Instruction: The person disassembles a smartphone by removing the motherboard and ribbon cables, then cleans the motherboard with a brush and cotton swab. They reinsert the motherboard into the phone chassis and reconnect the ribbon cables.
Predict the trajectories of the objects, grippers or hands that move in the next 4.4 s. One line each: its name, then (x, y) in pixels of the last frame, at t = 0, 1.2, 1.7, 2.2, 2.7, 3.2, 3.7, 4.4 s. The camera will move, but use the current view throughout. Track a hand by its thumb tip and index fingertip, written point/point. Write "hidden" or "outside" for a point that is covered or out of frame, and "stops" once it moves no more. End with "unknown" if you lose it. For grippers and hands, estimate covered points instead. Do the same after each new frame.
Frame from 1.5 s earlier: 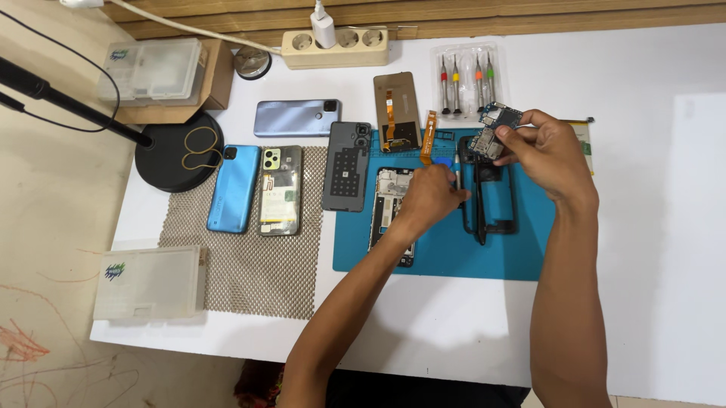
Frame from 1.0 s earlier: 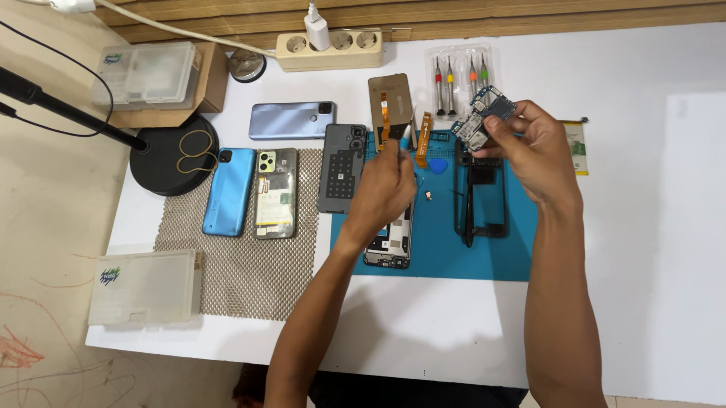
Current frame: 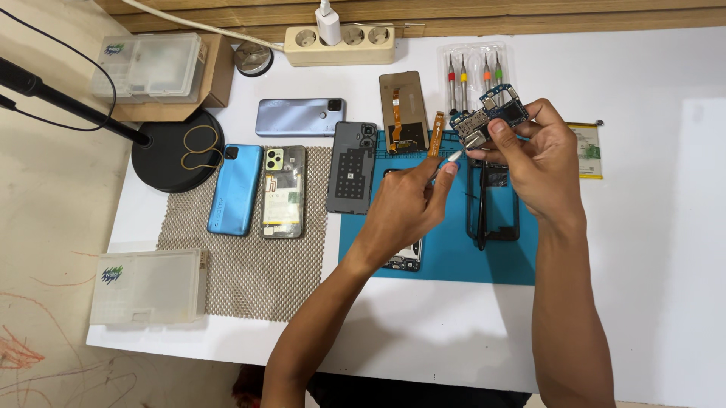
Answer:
blue smartphone motherboard: (488, 116) (488, 120) (487, 121) (477, 125) (487, 117) (485, 118) (474, 135) (464, 149)
silver and blue precision screwdriver: (446, 164) (443, 166) (443, 166) (449, 169) (443, 164) (440, 165) (432, 169) (429, 173)
left hand: (453, 169)/(445, 175) (450, 173)/(446, 171) (449, 172)/(447, 166) (456, 174)/(451, 166) (449, 171)/(443, 167) (448, 170)/(442, 174) (440, 176)/(430, 170) (436, 180)/(427, 167)
right hand: (495, 120)/(502, 121) (494, 124)/(502, 124) (493, 126)/(498, 125) (491, 125)/(489, 121) (492, 121)/(498, 120) (491, 122)/(499, 121) (477, 138)/(483, 141) (469, 145)/(470, 148)

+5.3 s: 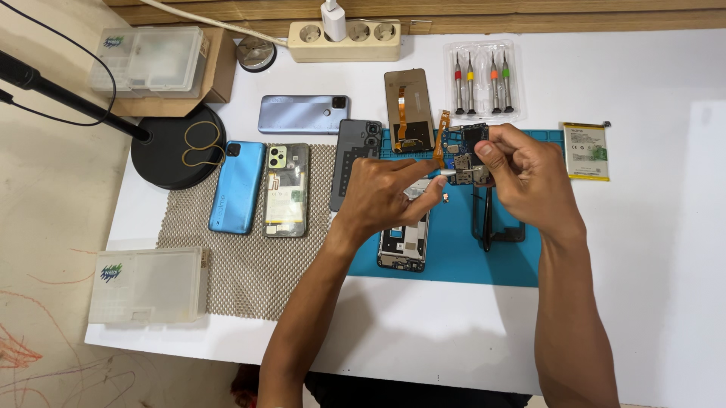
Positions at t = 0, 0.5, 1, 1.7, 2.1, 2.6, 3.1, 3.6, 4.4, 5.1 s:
blue smartphone motherboard: (468, 153) (465, 155) (463, 156) (460, 161) (461, 173) (480, 154) (471, 143) (464, 143) (483, 114) (484, 113)
silver and blue precision screwdriver: (436, 173) (432, 174) (429, 174) (425, 176) (431, 197) (424, 168) (416, 159) (414, 157) (437, 161) (439, 160)
left hand: (442, 179)/(439, 166) (440, 180)/(431, 175) (436, 180)/(429, 175) (431, 180)/(426, 176) (440, 196)/(433, 193) (442, 184)/(436, 179) (447, 168)/(443, 166) (443, 165)/(435, 166) (445, 158)/(432, 184) (446, 160)/(433, 181)
right hand: (480, 146)/(479, 155) (477, 147)/(476, 155) (473, 149)/(472, 156) (467, 152)/(467, 158) (464, 161)/(459, 158) (494, 144)/(484, 146) (478, 164)/(474, 140) (463, 161)/(473, 145) (481, 137)/(491, 107) (473, 139)/(480, 112)

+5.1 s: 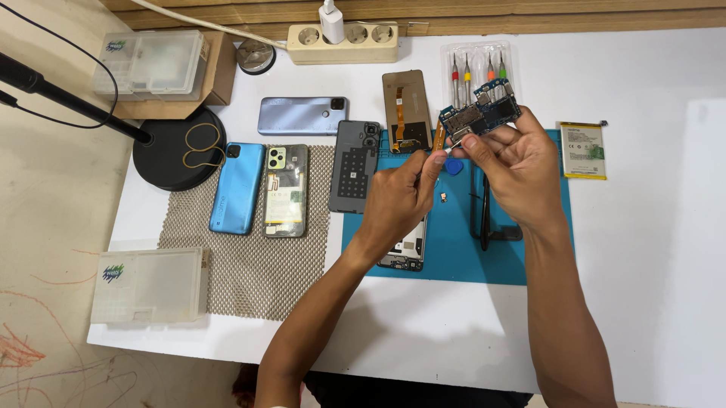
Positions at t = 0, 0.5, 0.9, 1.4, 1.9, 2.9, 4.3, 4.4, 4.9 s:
blue smartphone motherboard: (480, 113) (477, 113) (476, 115) (476, 114) (478, 113) (475, 115) (479, 116) (480, 116) (516, 104)
silver and blue precision screwdriver: (436, 160) (435, 158) (435, 158) (434, 156) (435, 155) (431, 156) (435, 156) (436, 156) (413, 146)
left hand: (443, 160)/(430, 181) (441, 160)/(425, 186) (439, 159)/(429, 185) (439, 156)/(431, 179) (439, 153)/(438, 175) (436, 156)/(428, 181) (439, 156)/(434, 172) (440, 154)/(433, 174) (403, 154)/(412, 180)
right hand: (469, 138)/(476, 112) (466, 140)/(475, 114) (464, 137)/(476, 115) (460, 134)/(480, 120) (461, 134)/(481, 117) (461, 137)/(471, 112) (462, 134)/(484, 118) (463, 134)/(485, 120) (514, 111)/(513, 106)

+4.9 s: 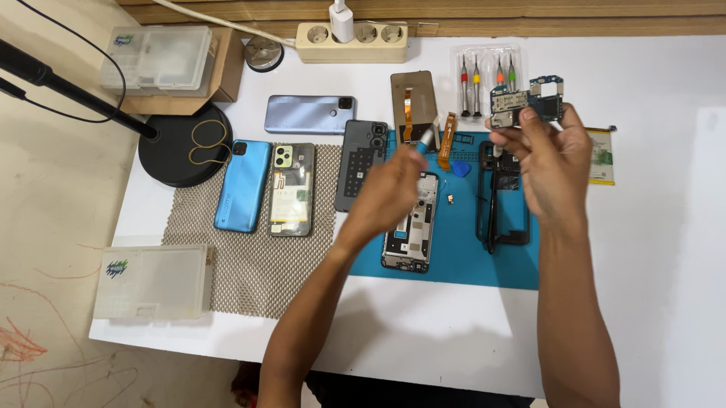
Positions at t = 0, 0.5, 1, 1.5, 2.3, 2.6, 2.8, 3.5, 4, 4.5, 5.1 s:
blue smartphone motherboard: (526, 104) (490, 120) (460, 135) (446, 147) (453, 131) (447, 134) (449, 144) (413, 126) (435, 142) (439, 149) (444, 151)
silver and blue precision screwdriver: (422, 145) (460, 214) (474, 231) stops
square black camera module: hidden hidden hidden hidden hidden hidden (418, 207) (419, 204) (447, 153) (438, 155) (434, 149)
left hand: (410, 153)/(419, 179) (468, 230)/(449, 235) (447, 167)/(435, 142) (431, 159)/(432, 154) (447, 170)/(446, 147) (455, 171)/(449, 151) (429, 153)/(415, 120) (401, 140)/(405, 123) (424, 153)/(428, 124) (433, 162)/(438, 135) (426, 150)/(431, 144)
right hand: (524, 111)/(523, 107) (502, 126)/(504, 116) (473, 143)/(476, 131) (454, 155)/(461, 141) (466, 145)/(464, 112) (463, 153)/(456, 125) (466, 154)/(461, 129) (424, 212)/(419, 201) (446, 164)/(448, 146) (442, 158)/(443, 140) (442, 157)/(449, 128)

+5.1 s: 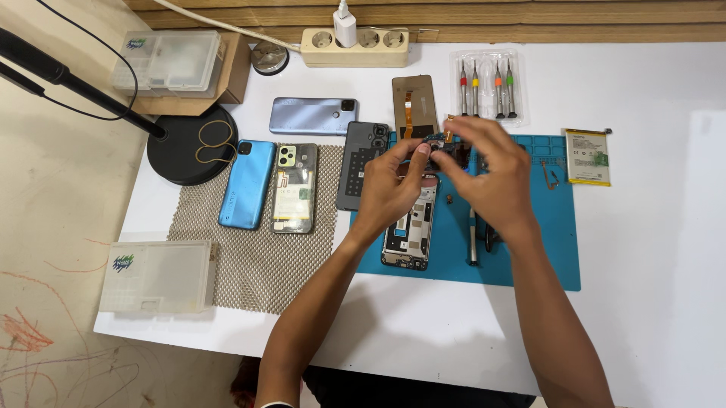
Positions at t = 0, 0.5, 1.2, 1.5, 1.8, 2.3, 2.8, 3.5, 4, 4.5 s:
blue smartphone motherboard: (445, 152) (454, 153) (459, 154) (457, 154) (457, 156) (459, 158) (457, 159) (403, 140) (410, 140) (438, 143)
square black camera module: (434, 148) hidden hidden hidden hidden hidden hidden (380, 134) (393, 132) (422, 140)
left hand: (427, 150)/(432, 145) (431, 154)/(435, 142) (429, 154)/(436, 132) (430, 152)/(435, 136) (430, 153)/(434, 140) (430, 155)/(433, 145) (429, 156)/(433, 146) (385, 146)/(391, 122) (390, 141)/(398, 132) (411, 148)/(422, 139)
right hand: (442, 157)/(449, 129) (444, 154)/(449, 125) (441, 155)/(448, 128) (440, 158)/(445, 133) (438, 159)/(444, 136) (439, 161)/(444, 137) (441, 161)/(445, 138) (423, 223)/(424, 219) (415, 211)/(415, 204) (429, 166)/(430, 156)

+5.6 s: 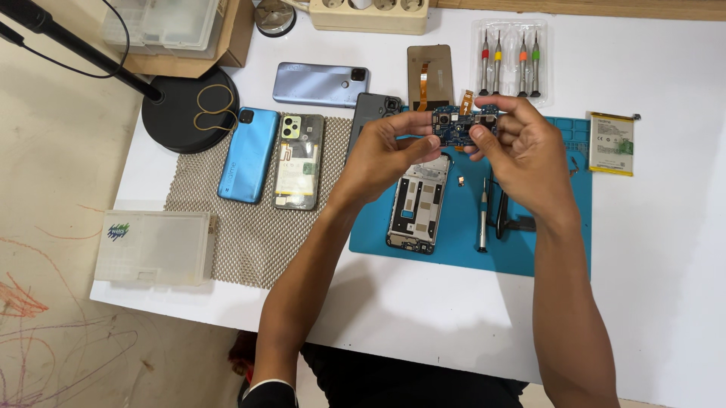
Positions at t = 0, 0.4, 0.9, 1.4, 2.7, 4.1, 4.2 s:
blue smartphone motherboard: (464, 127) (459, 126) (439, 122) (444, 142) (454, 154) (444, 133) (438, 143)
tiny camera module with copper connector: (461, 180) (461, 180) (460, 179) (468, 156) (461, 141) hidden hidden
square black camera module: (444, 119) (439, 120) (421, 115) (432, 131) (444, 141) (433, 131) (432, 130)
left hand: (435, 142)/(438, 119) (432, 139)/(436, 123) (418, 136)/(432, 111) (424, 149)/(438, 126) (433, 159)/(449, 134) (337, 99)/(385, 83) (332, 106)/(382, 76)
right hand: (472, 130)/(476, 100) (469, 132)/(472, 107) (464, 186)/(459, 178) (472, 165)/(473, 154) (456, 146)/(467, 127) (458, 136)/(464, 117) (445, 144)/(449, 127)

